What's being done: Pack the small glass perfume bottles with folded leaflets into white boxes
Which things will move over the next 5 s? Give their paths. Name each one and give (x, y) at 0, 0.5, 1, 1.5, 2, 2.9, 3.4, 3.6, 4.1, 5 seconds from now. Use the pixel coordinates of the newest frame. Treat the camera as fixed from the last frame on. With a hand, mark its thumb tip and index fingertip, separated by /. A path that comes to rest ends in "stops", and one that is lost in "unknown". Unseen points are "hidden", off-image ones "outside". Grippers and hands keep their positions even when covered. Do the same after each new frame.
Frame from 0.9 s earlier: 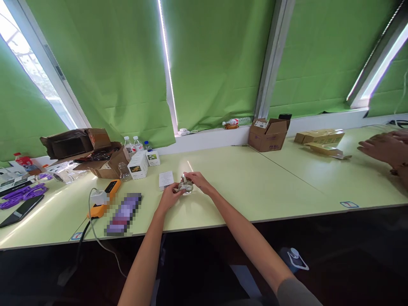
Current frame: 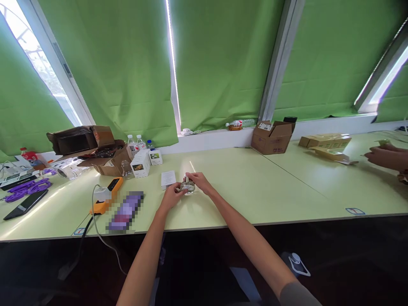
small glass perfume bottle: (187, 187) (188, 188) (188, 187) (190, 185) (202, 176) (207, 173) stops
silver spray cap: hidden hidden hidden (188, 176) (201, 167) (204, 166) stops
small white printed box: (168, 178) (168, 178) (168, 178) (168, 178) (170, 178) (173, 179) (180, 174) (181, 176) (180, 178) (183, 176)
left hand: (187, 190)/(186, 189) (187, 190)/(186, 188) (187, 190)/(186, 187) (175, 184)/(175, 181) (177, 186)/(168, 178) (177, 187)/(164, 179) (183, 186)/(170, 174) (182, 184)/(172, 174) (179, 183)/(173, 175) (178, 184)/(174, 175)

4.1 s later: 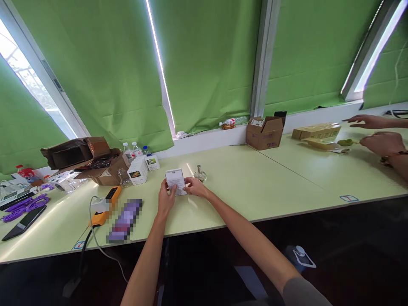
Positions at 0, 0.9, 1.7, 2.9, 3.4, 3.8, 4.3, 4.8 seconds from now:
small glass perfume bottle: (200, 175) (200, 175) (200, 175) (200, 175) (200, 174) (199, 174) (196, 171) (194, 170)
left hand: (176, 186)/(170, 179) (175, 187)/(171, 179) (174, 187)/(170, 178) (174, 186)/(168, 177) (172, 186)/(163, 177) (175, 189)/(168, 180) (170, 190)/(166, 182) (168, 189)/(165, 182)
right hand: (184, 189)/(181, 182) (186, 182)/(181, 176) (182, 185)/(179, 181) (183, 184)/(179, 175) (199, 170)/(201, 165) (199, 176)/(200, 172) (196, 172)/(197, 168) (192, 172)/(194, 168)

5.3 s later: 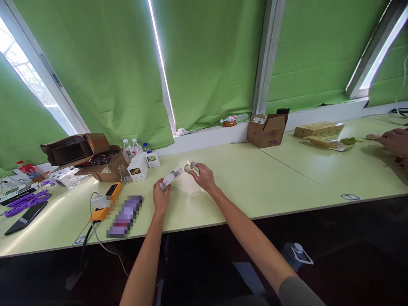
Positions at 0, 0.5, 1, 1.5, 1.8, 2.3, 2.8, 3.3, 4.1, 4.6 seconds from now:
small glass perfume bottle: (191, 169) (188, 170) (184, 171) (183, 172) (180, 174) (177, 180) (175, 183) (174, 186) stops
silver spray cap: (192, 165) (189, 167) (187, 169) (188, 169) (186, 171) (183, 178) (181, 180) (178, 185) stops
small white printed box: (170, 178) (172, 179) (170, 179) (172, 180) (171, 178) (172, 181) (174, 184) stops
right hand: (190, 171)/(192, 166) (188, 173)/(189, 168) (186, 176)/(186, 169) (186, 175)/(185, 168) (185, 177)/(183, 170) (181, 184)/(177, 176) (179, 187)/(175, 179) (178, 189)/(174, 183) stops

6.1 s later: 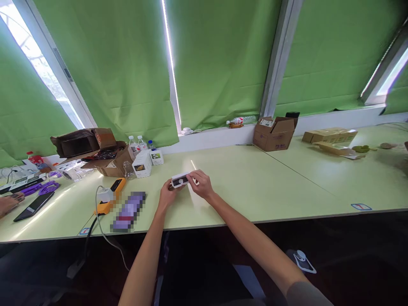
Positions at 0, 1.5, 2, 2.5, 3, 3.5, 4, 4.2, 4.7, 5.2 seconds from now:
right hand: (189, 178)/(186, 179) (186, 178)/(187, 181) (187, 177)/(183, 180) (186, 178)/(182, 179) (189, 176)/(186, 179) (189, 174)/(186, 177) (190, 175)/(187, 178) (190, 175)/(187, 178) (190, 173)/(186, 176) (195, 167)/(185, 176)

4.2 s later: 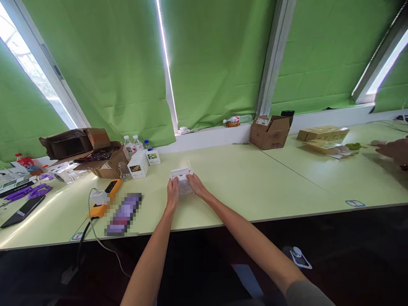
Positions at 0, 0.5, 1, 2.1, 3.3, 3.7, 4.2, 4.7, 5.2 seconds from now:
left hand: (176, 176)/(180, 178) (177, 176)/(181, 176) (166, 175)/(180, 174) (174, 176)/(180, 177) (183, 181)/(173, 170) (183, 181)/(176, 173) (182, 181)/(175, 172) (182, 181)/(177, 173) (179, 180)/(176, 173)
right hand: (187, 175)/(184, 178) (186, 173)/(183, 176) (192, 167)/(181, 176) (186, 172)/(184, 179) (184, 182)/(183, 168) (184, 183)/(183, 171) (183, 183)/(181, 171) (183, 183)/(181, 172) (185, 178)/(183, 171)

